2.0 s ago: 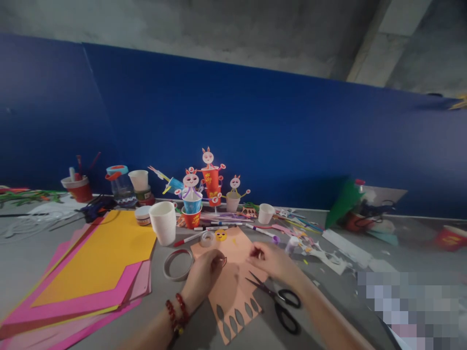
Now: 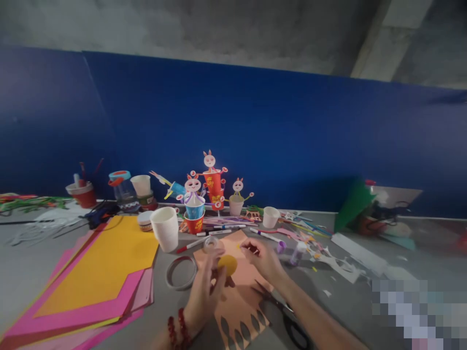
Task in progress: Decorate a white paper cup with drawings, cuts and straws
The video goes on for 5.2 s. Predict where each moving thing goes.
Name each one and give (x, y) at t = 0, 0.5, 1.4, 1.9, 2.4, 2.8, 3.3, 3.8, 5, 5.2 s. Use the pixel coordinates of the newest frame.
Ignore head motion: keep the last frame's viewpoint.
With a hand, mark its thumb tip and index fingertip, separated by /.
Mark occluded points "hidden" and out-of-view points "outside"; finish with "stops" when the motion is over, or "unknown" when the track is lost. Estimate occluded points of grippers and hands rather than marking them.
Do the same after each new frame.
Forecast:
round yellow paper face: (227, 265) hidden hidden hidden hidden hidden hidden hidden (195, 283) (206, 277)
large thin roll of double-sided tape: (181, 272) (197, 267) (230, 256) (234, 261) (233, 259) (231, 260) (233, 262) (233, 262) (193, 270) (207, 264)
small strip of white tape: hidden hidden hidden hidden hidden hidden hidden (245, 274) (250, 257) (246, 261)
left hand: (226, 271)/(228, 259) (242, 322)/(255, 311) (230, 286)/(240, 290) (233, 295)/(240, 300) (231, 292)/(239, 294) (232, 289)/(239, 291) (235, 290)/(241, 295) (235, 287)/(242, 293) (197, 277)/(197, 274) (205, 270)/(204, 273)

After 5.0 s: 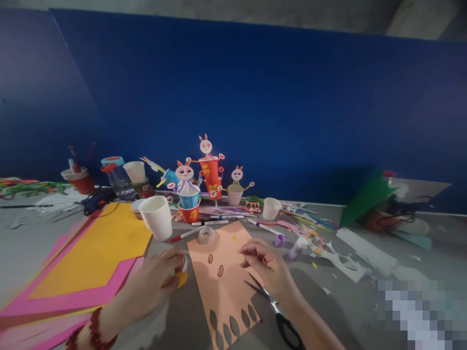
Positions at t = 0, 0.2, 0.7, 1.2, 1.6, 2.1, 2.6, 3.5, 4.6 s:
round yellow paper face: (181, 278) (193, 272) (237, 259) (235, 267) (236, 268) (236, 267) (236, 269) (234, 265) (235, 263)
large thin roll of double-sided tape: (177, 265) (193, 260) stops
small strip of white tape: (242, 253) (237, 258) (245, 249) (237, 262) (239, 262) (238, 263) (239, 259) (234, 255) hidden
left hand: (184, 271)/(184, 268) (192, 264)/(192, 267) (240, 254)/(237, 257) (238, 265)/(241, 263) (239, 264)/(240, 267) (239, 262)/(239, 266) (239, 262)/(239, 270) (235, 256)/(233, 266) (235, 262)/(237, 265)
right hand: (246, 254)/(240, 254) (239, 262)/(233, 262) (247, 253)/(243, 251) (245, 266)/(241, 252) (246, 265)/(243, 251) (245, 265)/(242, 252) (245, 266)/(242, 253) (239, 256)/(244, 268) (242, 259)/(237, 260)

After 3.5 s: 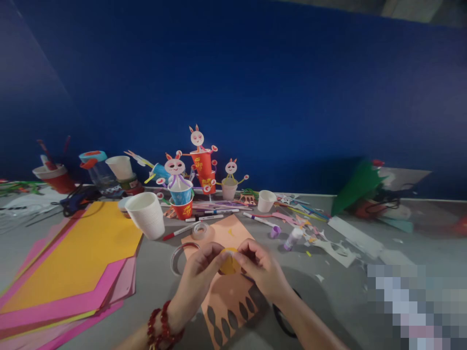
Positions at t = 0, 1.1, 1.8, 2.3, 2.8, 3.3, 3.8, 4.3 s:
small strip of white tape: (230, 251) hidden hidden hidden (247, 271) hidden hidden hidden
left hand: (230, 252)/(229, 262) (230, 257)/(233, 261) (228, 262)/(230, 270) (230, 265)/(231, 273) (229, 265)/(231, 273) (226, 258)/(229, 263) (229, 259)/(229, 262) (233, 254)/(227, 262)
right hand: (234, 252)/(240, 263) (238, 254)/(233, 256) (236, 257)/(231, 261) (237, 261)/(232, 266) (238, 260)/(232, 263) (260, 243)/(258, 249) (238, 255)/(235, 255) (238, 256)/(241, 258)

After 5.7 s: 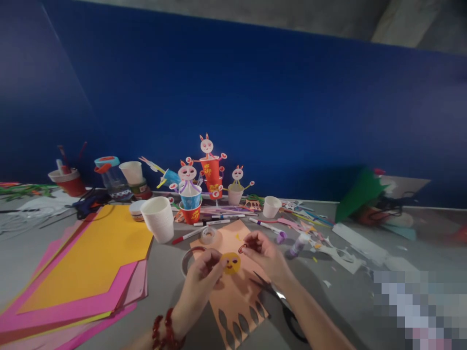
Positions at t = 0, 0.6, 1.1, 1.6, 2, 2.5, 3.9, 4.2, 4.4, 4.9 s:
round yellow paper face: (231, 263) (240, 272) (242, 277) (242, 279) (242, 279) (241, 280) (210, 243) (214, 249) stops
small paper bunny ear: (242, 249) (250, 264) (243, 260) (242, 263) (241, 263) (240, 263) (204, 229) (210, 234) stops
left hand: (226, 259)/(223, 266) (226, 277)/(237, 275) (240, 270)/(232, 279) (243, 272)/(233, 281) (243, 272)/(233, 282) (242, 272)/(231, 281) (207, 242)/(204, 246) (211, 246)/(208, 252) stops
right hand: (242, 249)/(245, 245) (254, 264)/(255, 266) (247, 258)/(246, 259) (245, 259)/(244, 260) stops

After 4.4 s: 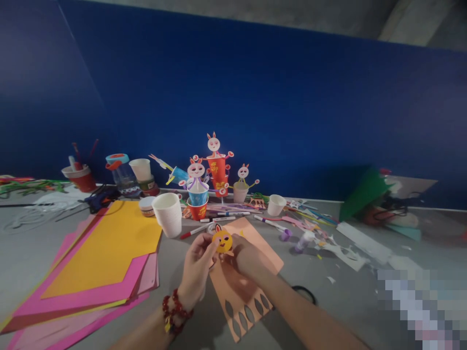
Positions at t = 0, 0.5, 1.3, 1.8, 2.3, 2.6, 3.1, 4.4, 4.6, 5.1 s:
round yellow paper face: (223, 241) (223, 242) (243, 262) stops
small paper bunny ear: (217, 227) (218, 229) (240, 247) stops
left hand: (219, 240)/(216, 245) (221, 241)/(217, 246) (241, 256)/(233, 265) stops

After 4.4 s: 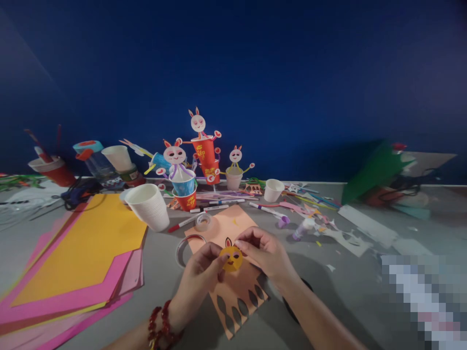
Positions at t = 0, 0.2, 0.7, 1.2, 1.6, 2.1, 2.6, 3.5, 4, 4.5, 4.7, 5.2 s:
round yellow paper face: (231, 259) (231, 258) (232, 258) (231, 258) (231, 258) (231, 258) (231, 259) (231, 260) (229, 268) (229, 267) (228, 265) (230, 258)
small paper bunny ear: (228, 242) (228, 242) (228, 242) (227, 240) (227, 241) (227, 242) (227, 242) (227, 243) (223, 251) (222, 250) (222, 247) (225, 241)
right hand: (236, 242)/(238, 244) (236, 242)/(238, 245) (237, 242)/(238, 245) (236, 248)/(236, 238) (236, 245)/(237, 238) (234, 247)/(235, 238) (236, 245)/(236, 240) (234, 250)/(234, 239) (232, 257)/(232, 242) (230, 253)/(234, 257) (229, 251)/(235, 254) (231, 246)/(237, 251)

